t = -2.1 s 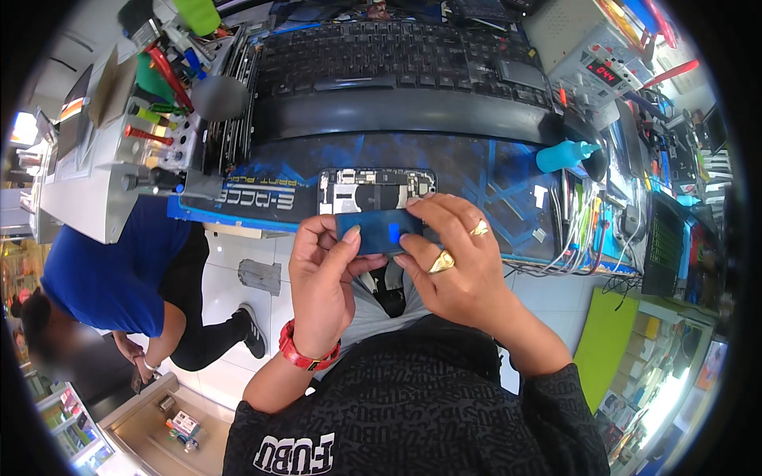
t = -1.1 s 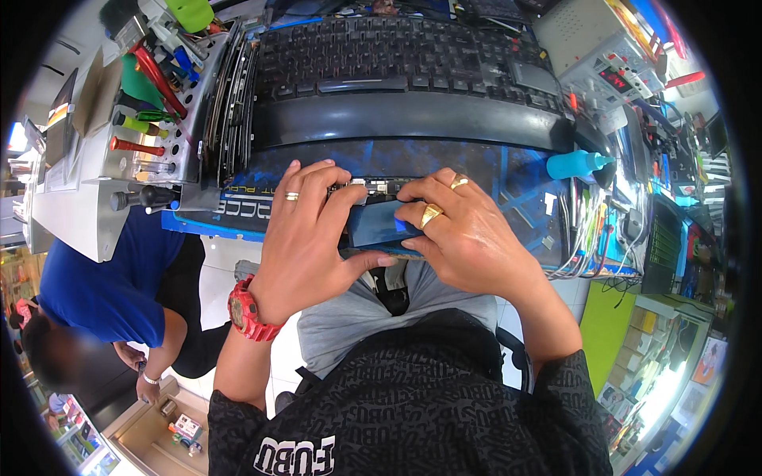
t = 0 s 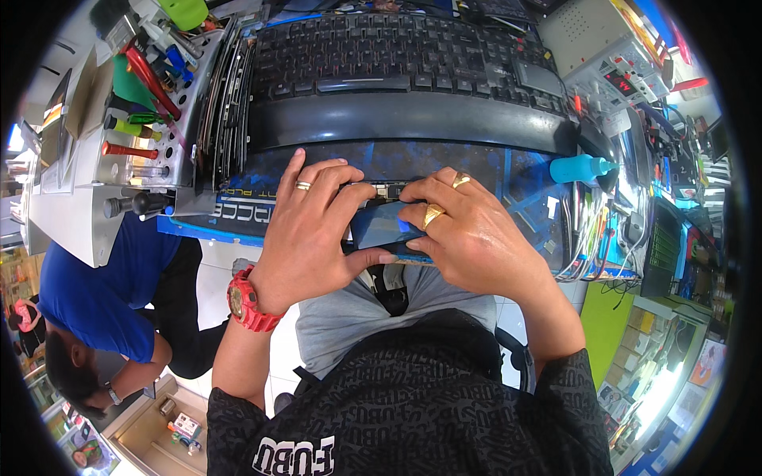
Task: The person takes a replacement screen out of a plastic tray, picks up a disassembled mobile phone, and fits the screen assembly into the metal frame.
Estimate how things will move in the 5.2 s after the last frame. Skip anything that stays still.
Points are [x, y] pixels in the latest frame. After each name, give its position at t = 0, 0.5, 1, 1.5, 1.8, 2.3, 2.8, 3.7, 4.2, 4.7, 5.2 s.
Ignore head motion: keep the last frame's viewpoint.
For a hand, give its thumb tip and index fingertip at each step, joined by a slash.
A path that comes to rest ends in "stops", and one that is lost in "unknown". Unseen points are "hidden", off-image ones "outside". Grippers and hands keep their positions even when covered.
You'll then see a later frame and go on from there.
left hand: [380, 261]/[371, 193] [379, 262]/[369, 191] [381, 263]/[370, 199] [374, 259]/[370, 198] [372, 253]/[371, 195] [374, 253]/[373, 202] [372, 254]/[370, 204] [373, 257]/[363, 207] [373, 257]/[366, 208] stops

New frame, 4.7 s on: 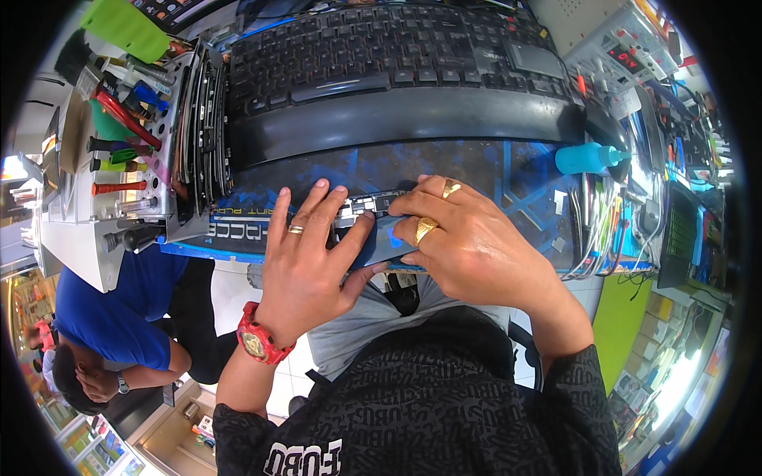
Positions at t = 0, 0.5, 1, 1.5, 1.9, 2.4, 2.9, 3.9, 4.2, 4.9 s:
left hand: [373, 265]/[361, 218] [374, 263]/[362, 218] [361, 272]/[344, 245] [364, 266]/[345, 254] [371, 267]/[350, 255] [370, 267]/[349, 252] [377, 266]/[347, 247] [376, 265]/[349, 246] [374, 261]/[345, 245] [367, 259]/[341, 240]
right hand: [414, 257]/[408, 232] [419, 248]/[404, 228] [418, 261]/[406, 232] [420, 252]/[390, 218] [418, 254]/[386, 217] [420, 252]/[387, 215] [421, 246]/[391, 212] [421, 245]/[392, 210] [410, 248]/[394, 210] [405, 261]/[402, 218]

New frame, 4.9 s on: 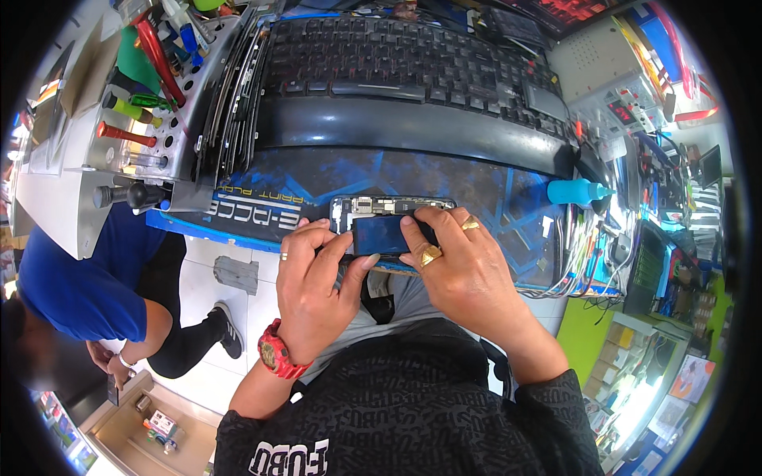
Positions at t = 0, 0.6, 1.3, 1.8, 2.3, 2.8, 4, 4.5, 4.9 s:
left hand: [370, 259]/[350, 237] [357, 259]/[346, 238] [356, 258]/[343, 237] [354, 260]/[343, 240] [355, 259]/[343, 241] [359, 257]/[343, 241] [355, 259]/[341, 249] stops
right hand: [410, 264]/[413, 223] [406, 265]/[409, 230] [404, 269]/[416, 241] [406, 269]/[412, 243] [407, 268]/[413, 240] [407, 268]/[412, 243] [406, 265]/[407, 244] stops

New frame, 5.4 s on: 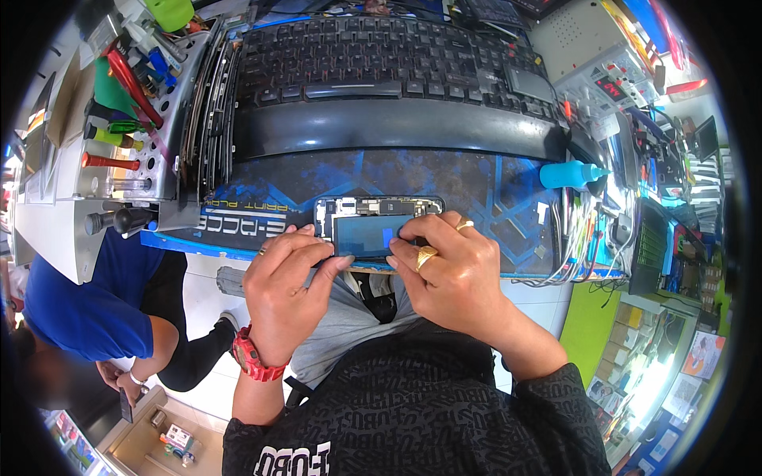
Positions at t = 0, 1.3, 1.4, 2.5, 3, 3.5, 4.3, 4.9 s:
right hand: [400, 260]/[397, 248] [405, 263]/[401, 240] [405, 264]/[401, 240] [401, 254]/[402, 241] [397, 252]/[399, 245] [433, 265]/[437, 234] [412, 266]/[410, 256] [416, 276]/[417, 257]

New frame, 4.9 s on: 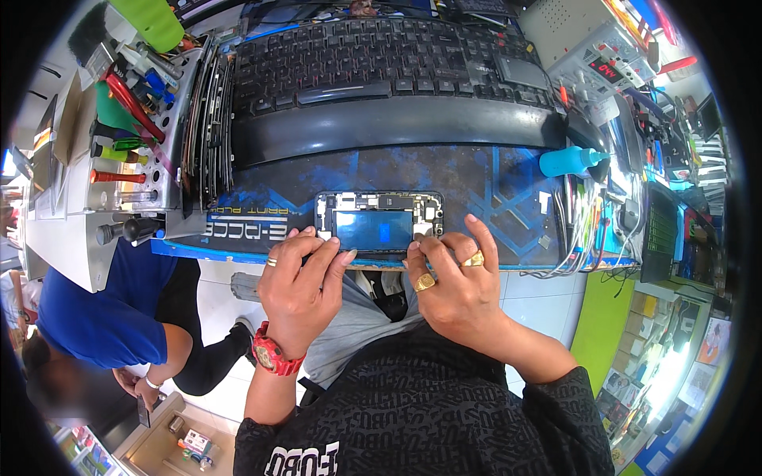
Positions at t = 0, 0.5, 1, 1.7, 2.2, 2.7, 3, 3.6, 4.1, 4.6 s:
left hand: [346, 254]/[334, 242] [368, 265]/[355, 233] [370, 261]/[362, 226] [382, 264]/[365, 227] stops
right hand: [418, 272]/[418, 253] [394, 268]/[396, 231] [396, 265]/[396, 228] [394, 216]/[390, 205] [389, 221]/[385, 196] [391, 207]/[388, 202] [392, 214]/[386, 198] [389, 211]/[388, 202] [388, 213]/[388, 207] [393, 213]/[389, 201]

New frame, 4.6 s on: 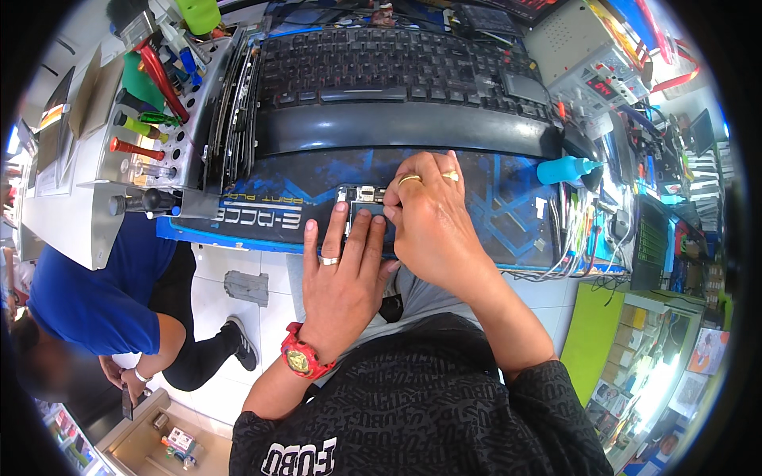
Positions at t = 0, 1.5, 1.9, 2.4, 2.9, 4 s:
left hand: [386, 262]/[376, 221] [388, 262]/[376, 222] [390, 261]/[375, 222] [383, 236]/[372, 218] [365, 203]/[359, 207] [366, 203]/[361, 207]
right hand: [401, 211]/[399, 198] [399, 212]/[390, 196] [401, 215]/[390, 198] [413, 217]/[413, 207] [414, 244]/[410, 237] [415, 242]/[409, 237]

